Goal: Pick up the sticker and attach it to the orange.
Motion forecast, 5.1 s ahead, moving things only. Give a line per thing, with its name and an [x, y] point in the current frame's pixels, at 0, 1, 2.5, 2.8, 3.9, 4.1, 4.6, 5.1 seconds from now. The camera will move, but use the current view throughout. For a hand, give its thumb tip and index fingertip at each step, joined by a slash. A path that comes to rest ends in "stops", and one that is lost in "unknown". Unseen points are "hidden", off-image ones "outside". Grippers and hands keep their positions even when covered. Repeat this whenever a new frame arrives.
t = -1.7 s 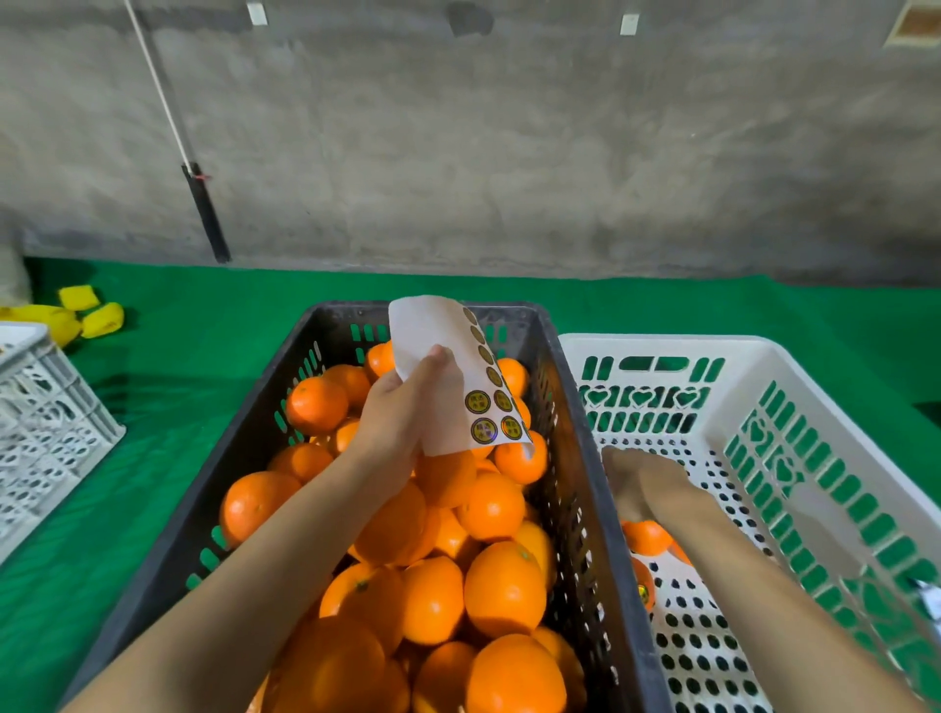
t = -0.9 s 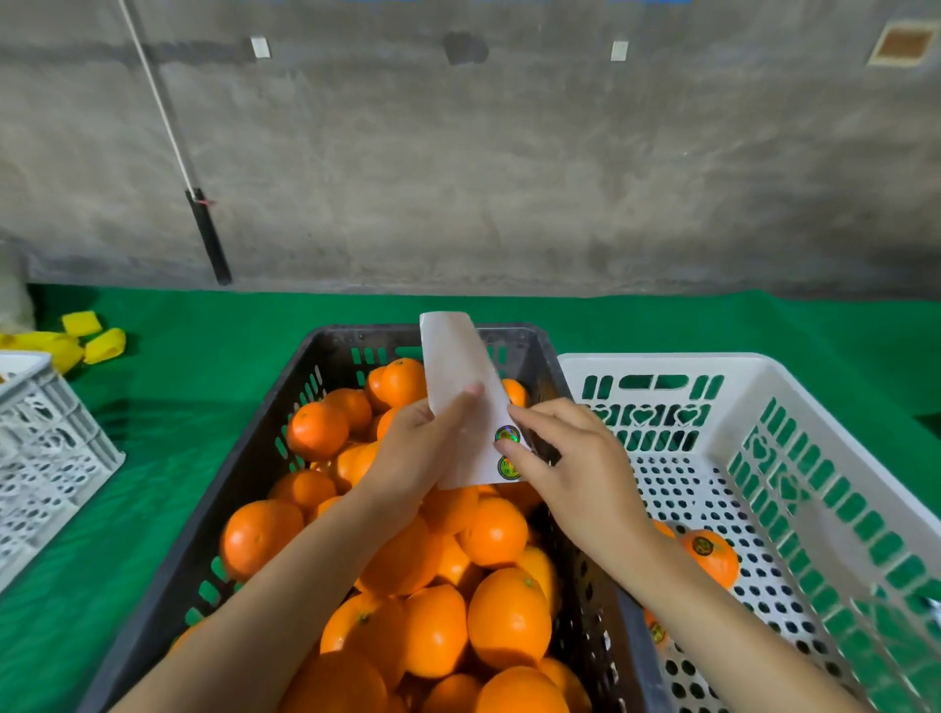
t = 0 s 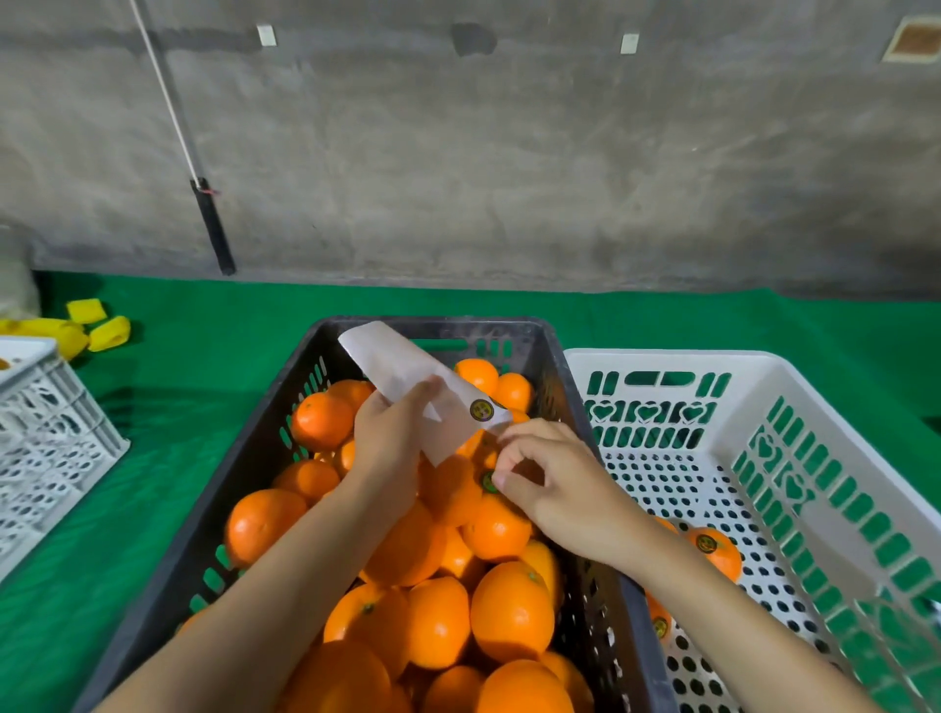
sticker sheet: [423, 388] [434, 392] [433, 383] [452, 390] [467, 381] [465, 382] [453, 379] [427, 371]
orange: [496, 528] [496, 528] [638, 401] [620, 488] hidden hidden hidden hidden
round sticker: [490, 482] [500, 535] [628, 414] hidden hidden hidden hidden hidden
round sticker: hidden hidden hidden [492, 446] [534, 424] [531, 425] [522, 423] [497, 517]
left hand: [438, 372]/[419, 378] [444, 376]/[428, 382] [442, 375]/[422, 380] [458, 387]/[441, 384] [512, 418]/[498, 388] [507, 414]/[496, 388] [493, 400]/[486, 389] [465, 386]/[450, 382]
right hand: [495, 471]/[492, 480] [487, 514]/[497, 491] [622, 420]/[650, 374] [612, 503]/[606, 481] [532, 437]/[532, 409] [530, 437]/[532, 411] [530, 431]/[523, 421] [493, 493]/[491, 512]

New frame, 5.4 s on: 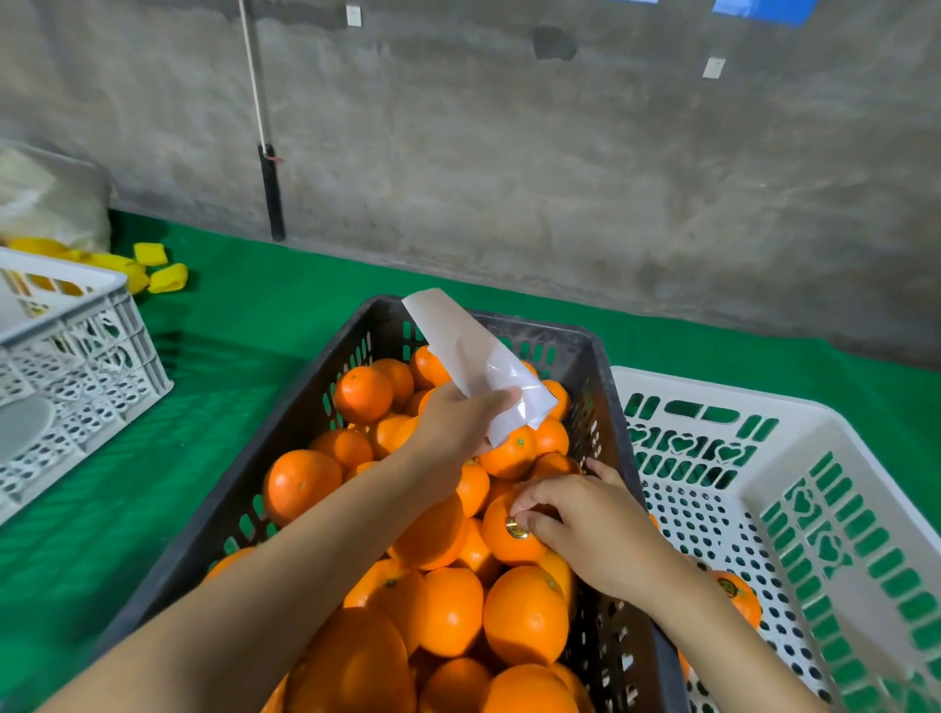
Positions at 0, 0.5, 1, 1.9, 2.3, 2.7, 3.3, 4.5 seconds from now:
sticker sheet: [479, 365] [484, 363] [487, 363] [487, 366] [487, 365] [450, 357] [464, 366] [547, 443]
orange: [512, 529] [512, 529] [512, 529] [512, 529] [510, 524] [632, 413] hidden hidden
round sticker: [518, 526] [515, 524] [517, 525] [517, 525] [518, 527] [637, 419] hidden hidden
left hand: [516, 386]/[499, 376] [518, 387]/[500, 378] [519, 388]/[498, 376] [516, 387]/[498, 375] [514, 386]/[497, 374] [482, 373]/[465, 365] [487, 382]/[463, 374] [544, 393]/[547, 408]
right hand: [516, 503]/[507, 511] [510, 520]/[498, 504] [516, 498]/[484, 487] [510, 486]/[497, 487] [497, 546]/[494, 487] [607, 439]/[639, 383] [622, 507]/[628, 503] [548, 454]/[555, 418]

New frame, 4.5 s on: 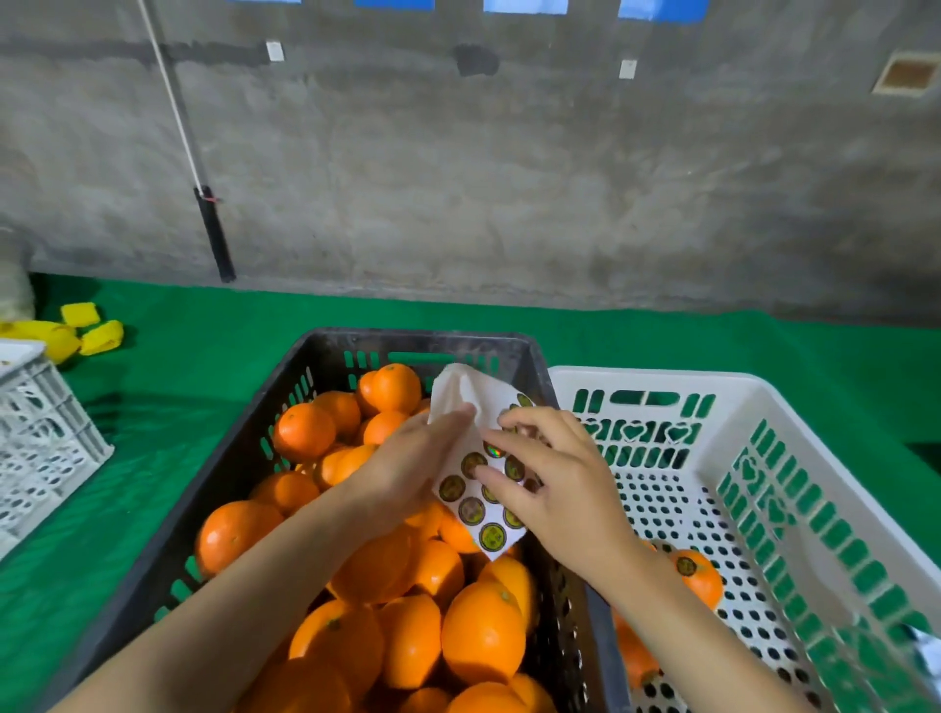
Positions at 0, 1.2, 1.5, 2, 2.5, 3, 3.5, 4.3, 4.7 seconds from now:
sticker sheet: [482, 456] [463, 368] [502, 400] [516, 404] [480, 447] [403, 416] [374, 449] [390, 444] [392, 446]
round sticker: hidden hidden [467, 442] [488, 442] [479, 473] [443, 504] [402, 496] [419, 561] [408, 575]
left hand: [473, 407]/[482, 420] [457, 397]/[466, 432] [450, 419]/[470, 432] [473, 414]/[496, 444] [469, 430]/[481, 459] [350, 391]/[377, 405] [310, 429]/[335, 429] [334, 422]/[354, 422] [336, 422]/[357, 429]
right hand: [483, 467]/[486, 431] [460, 472]/[481, 447] [463, 451]/[469, 415] [487, 448]/[490, 427] [482, 460]/[483, 461] [446, 505]/[452, 502] [393, 496]/[389, 474] [410, 553]/[413, 556] [401, 571]/[400, 560]

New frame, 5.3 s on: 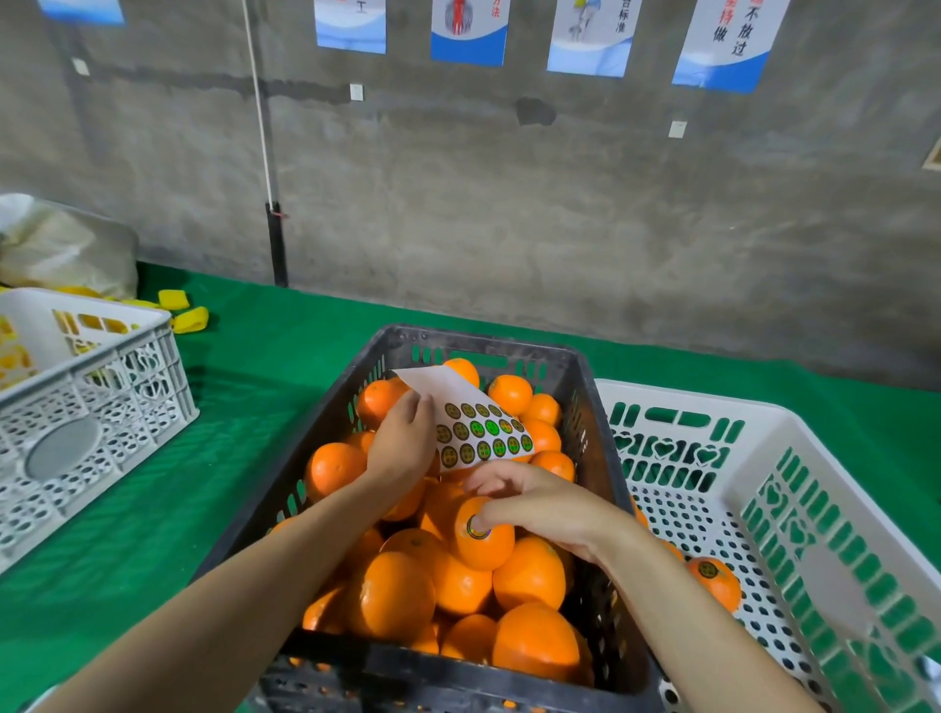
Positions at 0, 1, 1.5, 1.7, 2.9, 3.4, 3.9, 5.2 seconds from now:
sticker sheet: [466, 420] [469, 428] [490, 443] [493, 442] [502, 457] [502, 458] [496, 451] [467, 410]
orange: [484, 535] [545, 423] [640, 484] [625, 490] hidden hidden hidden hidden
round sticker: [478, 526] [549, 411] hidden hidden hidden hidden hidden hidden
round sticker: hidden hidden hidden hidden [506, 435] [509, 442] [506, 444] [450, 498]
left hand: [422, 392]/[438, 409] [429, 389]/[443, 406] [448, 391]/[458, 406] [448, 391]/[458, 404] [490, 423]/[497, 444] [497, 424]/[505, 449] [495, 420]/[494, 446] [436, 384]/[443, 405]
right hand: [468, 522]/[458, 488] [515, 438]/[528, 377] [626, 466]/[640, 476] [613, 473]/[632, 496] [504, 438]/[499, 419] [505, 442]/[501, 427] [505, 438]/[508, 441] [461, 496]/[451, 489]

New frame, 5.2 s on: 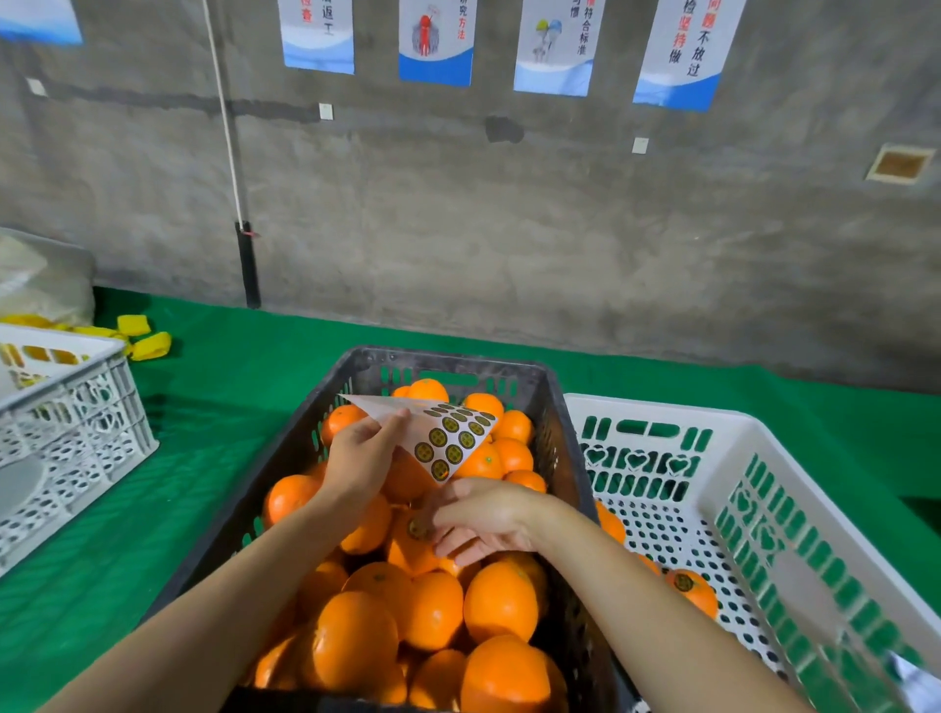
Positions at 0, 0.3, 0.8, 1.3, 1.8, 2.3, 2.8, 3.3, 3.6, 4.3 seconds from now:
sticker sheet: [434, 434] [433, 433] [436, 435] [432, 438] [451, 433] [447, 433] [449, 434] [431, 409] [426, 408] [445, 447]
orange: [416, 541] [416, 541] [416, 541] [416, 541] [416, 541] [416, 541] [416, 541] [423, 541] [482, 454] [596, 515]
round sticker: [419, 526] [419, 532] [418, 533] [419, 534] [419, 535] [419, 535] [419, 535] [431, 531] [501, 446] hidden
left hand: [401, 408]/[409, 429] [403, 412]/[412, 428] [406, 412]/[412, 430] [407, 412]/[412, 427] [419, 418]/[423, 434] [415, 415]/[418, 434] [420, 418]/[425, 440] [393, 401]/[403, 424] [385, 401]/[397, 423] [402, 428]/[397, 417]
right hand: [429, 525]/[419, 517] [435, 528]/[425, 513] [433, 531]/[434, 502] [433, 528]/[444, 524] [442, 528]/[445, 525] [447, 520]/[459, 539] [411, 524]/[432, 530] [433, 553]/[464, 535] [472, 472]/[494, 412] [604, 552]/[608, 531]

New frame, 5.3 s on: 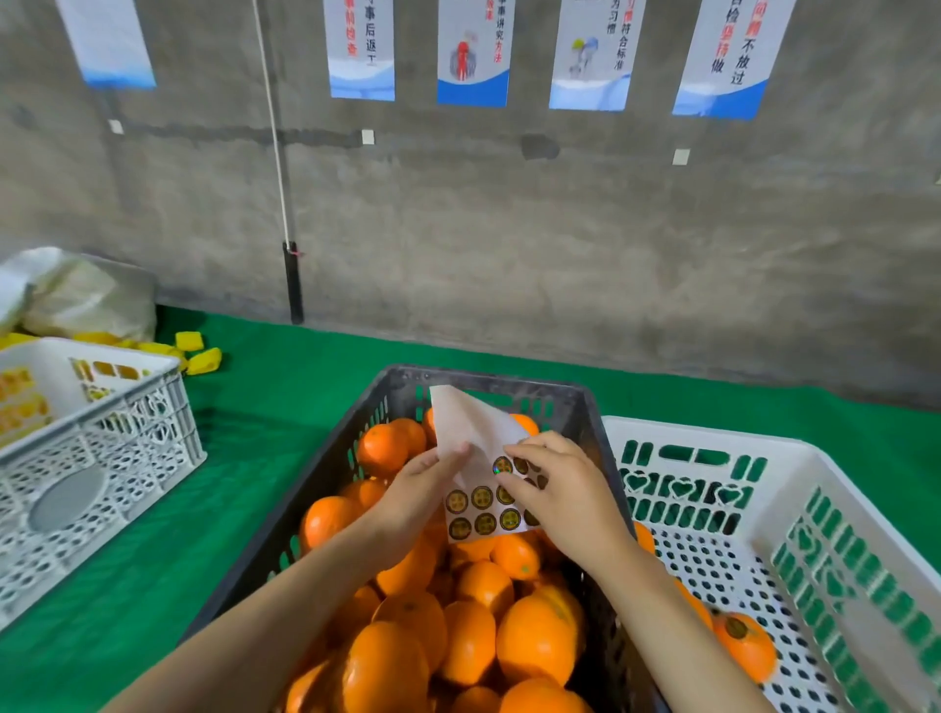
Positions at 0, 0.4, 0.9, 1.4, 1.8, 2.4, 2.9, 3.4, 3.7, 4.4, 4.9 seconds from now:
sticker sheet: [482, 470] [473, 475] [435, 421] [392, 414] [402, 430] [407, 431] [406, 432] [408, 432] [408, 433] [413, 424] [464, 447]
orange: [433, 499] [433, 499] [433, 499] [433, 499] [433, 499] [433, 499] [433, 499] [433, 499] [433, 499] [497, 437] [643, 508]
round sticker: [503, 468] [502, 472] [507, 481] [437, 486] [436, 493] [438, 493] [436, 493] [437, 492] [437, 493] [492, 430] hidden
left hand: [469, 443]/[490, 454] [482, 453]/[486, 462] [410, 412]/[414, 416] [356, 405]/[385, 421] [372, 408]/[396, 422] [379, 411]/[401, 426] [378, 411]/[400, 424] [380, 411]/[401, 424] [380, 412]/[403, 425] [390, 411]/[414, 424] [428, 429]/[442, 429]
right hand: [500, 470]/[501, 439] [498, 472]/[494, 455] [512, 473]/[503, 478] [448, 483]/[445, 492] [456, 491]/[445, 492] [452, 490]/[463, 468] [438, 477]/[446, 467] [437, 488]/[448, 467] [430, 487]/[445, 467] [475, 461]/[501, 401] [631, 497]/[649, 475]

